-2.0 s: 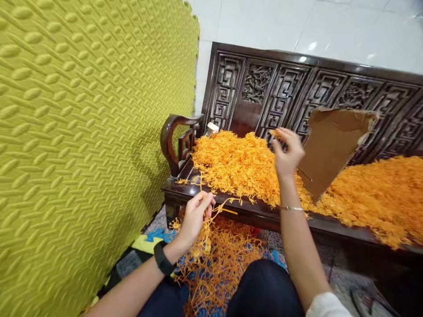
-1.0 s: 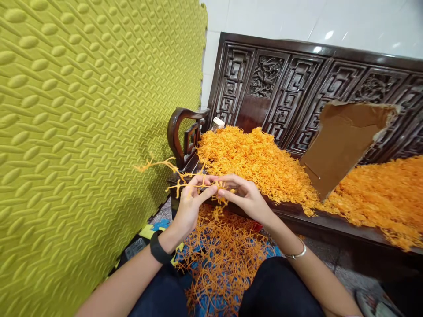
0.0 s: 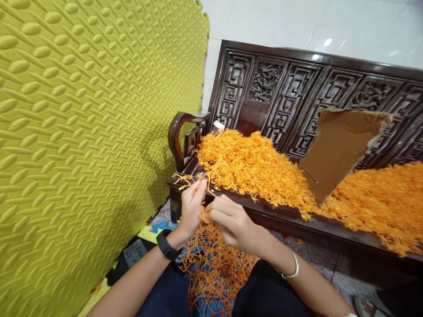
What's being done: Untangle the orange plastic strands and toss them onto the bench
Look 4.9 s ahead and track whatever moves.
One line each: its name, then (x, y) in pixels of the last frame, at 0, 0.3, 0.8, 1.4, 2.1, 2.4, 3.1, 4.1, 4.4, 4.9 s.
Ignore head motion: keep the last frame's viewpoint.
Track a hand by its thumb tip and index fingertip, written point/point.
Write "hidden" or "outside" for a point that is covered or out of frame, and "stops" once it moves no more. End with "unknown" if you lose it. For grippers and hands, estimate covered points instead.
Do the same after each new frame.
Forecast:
branched orange plastic strand bunch: (200, 195) (190, 186) (193, 211) (197, 208) (255, 192) (223, 227) (225, 230) (212, 229) (216, 228) (232, 228)
left hand: (208, 181)/(200, 198) (192, 168)/(187, 187) (196, 173)/(188, 193) (197, 178)/(197, 186) (172, 169)/(175, 188) (204, 206)/(208, 173) (222, 214)/(215, 227) (210, 210)/(203, 217) (213, 213)/(206, 223) (227, 215)/(216, 229)
right hand: (218, 216)/(210, 228) (224, 234)/(207, 248) (247, 159)/(251, 150) (221, 202)/(219, 198) (283, 167)/(282, 164) (244, 187)/(238, 186) (242, 174)/(242, 173) (215, 219)/(206, 204) (223, 188)/(225, 193) (267, 157)/(269, 162)

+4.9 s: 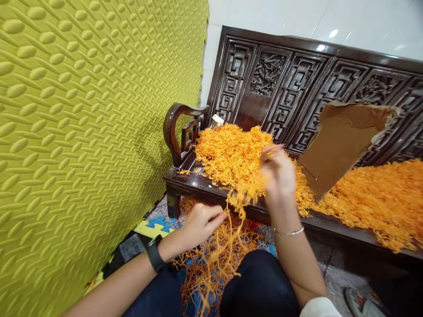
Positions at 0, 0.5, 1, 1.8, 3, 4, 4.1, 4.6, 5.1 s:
branched orange plastic strand bunch: (228, 225) (222, 217) (215, 212) (210, 213) (218, 206) (215, 205) (215, 205) (216, 203) (227, 205)
left hand: (224, 211)/(212, 225) (214, 202)/(208, 215) (210, 196)/(206, 204) (208, 195)/(203, 205) (211, 193)/(203, 204) (208, 194)/(199, 206) (208, 193)/(200, 205) (209, 193)/(200, 204) (208, 192)/(197, 203)
right hand: (268, 151)/(269, 156) (258, 146)/(262, 133) (223, 192)/(223, 191) (222, 186)/(226, 187) (239, 174)/(236, 173) (260, 154)/(263, 141) (251, 151)/(256, 131) (226, 186)/(223, 180) (264, 155)/(258, 151)

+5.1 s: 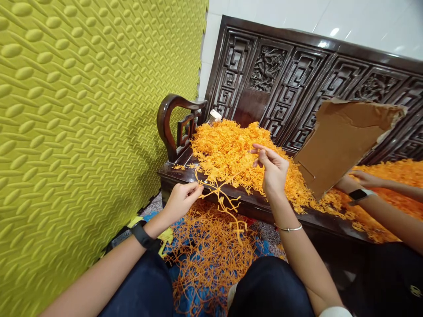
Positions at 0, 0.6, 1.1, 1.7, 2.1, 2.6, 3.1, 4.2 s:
branched orange plastic strand bunch: (221, 201) (208, 200) (208, 201) (206, 206) (205, 206) (204, 204) stops
left hand: (202, 188)/(190, 199) (198, 185)/(188, 197) (199, 193)/(190, 203) (196, 197)/(185, 209) (197, 195)/(185, 205) (197, 192)/(186, 204) (194, 191)/(182, 203) (194, 191)/(182, 202)
right hand: (261, 150)/(254, 146) (277, 136)/(289, 121) (214, 174)/(214, 173) (385, 149)/(386, 151) (235, 155)/(238, 143) (223, 192)/(225, 183) (248, 192)/(244, 183) (222, 189)/(220, 186)

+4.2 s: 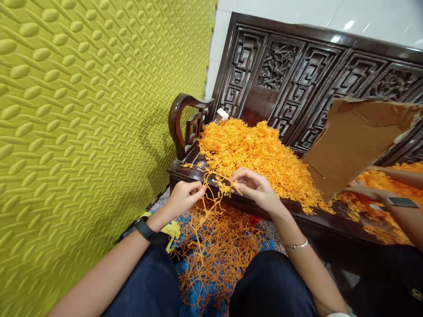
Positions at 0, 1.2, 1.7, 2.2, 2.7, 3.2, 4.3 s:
branched orange plastic strand bunch: (213, 199) (214, 195) (205, 203) (234, 218) (223, 216) (216, 208) (218, 195)
left hand: (205, 188)/(193, 199) (206, 186)/(195, 197) (205, 189)/(193, 199) (231, 211)/(214, 225) (217, 205)/(207, 217) (209, 189)/(197, 200) (205, 184)/(193, 195)
right hand: (234, 187)/(231, 183) (232, 175)/(221, 178) (247, 169)/(243, 168) (307, 157)/(306, 149) (379, 128)/(367, 109) (250, 163)/(243, 158) (242, 177)/(241, 175)

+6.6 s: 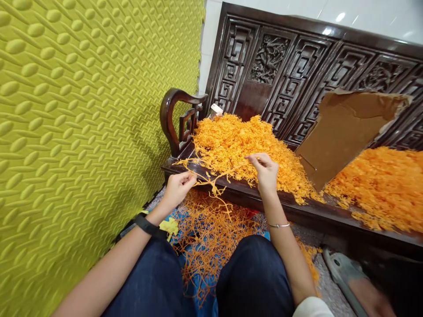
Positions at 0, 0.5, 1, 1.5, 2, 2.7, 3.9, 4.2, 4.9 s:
branched orange plastic strand bunch: (213, 183) (205, 184) (207, 185) (206, 186) (204, 188) (196, 173) (190, 161) (193, 164) (214, 179)
left hand: (199, 177)/(186, 188) (198, 178)/(187, 190) (200, 179)/(188, 189) (200, 177)/(190, 188) (204, 174)/(197, 185) (209, 181)/(207, 170) (190, 164)/(190, 167) (196, 167)/(196, 168) (211, 180)/(213, 162)
right hand: (247, 157)/(246, 159) (319, 150)/(312, 154) unknown

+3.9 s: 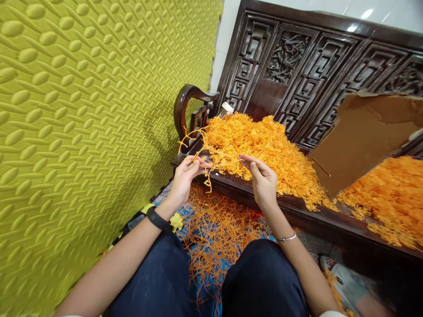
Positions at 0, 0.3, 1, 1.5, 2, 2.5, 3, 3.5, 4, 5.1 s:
branched orange plastic strand bunch: (202, 157) (205, 160) (225, 177) (234, 179) (237, 161) (222, 183) (219, 186) (215, 189) (211, 190) hidden
left hand: (202, 160)/(201, 163) (208, 163)/(207, 165) (222, 177)/(225, 160) (226, 184)/(234, 173) (219, 175)/(213, 164) (217, 175)/(212, 163) (216, 173)/(219, 173) (218, 174)/(218, 178) (213, 168)/(211, 170) (215, 197)/(207, 202)
right hand: (252, 162)/(243, 157) (257, 160)/(248, 153) (227, 184)/(232, 156) (246, 165)/(248, 166) (242, 173)/(244, 171) (240, 178)/(239, 179) (247, 169)/(247, 171) (262, 163)/(261, 154) (253, 166)/(255, 148) (246, 218)/(241, 200)

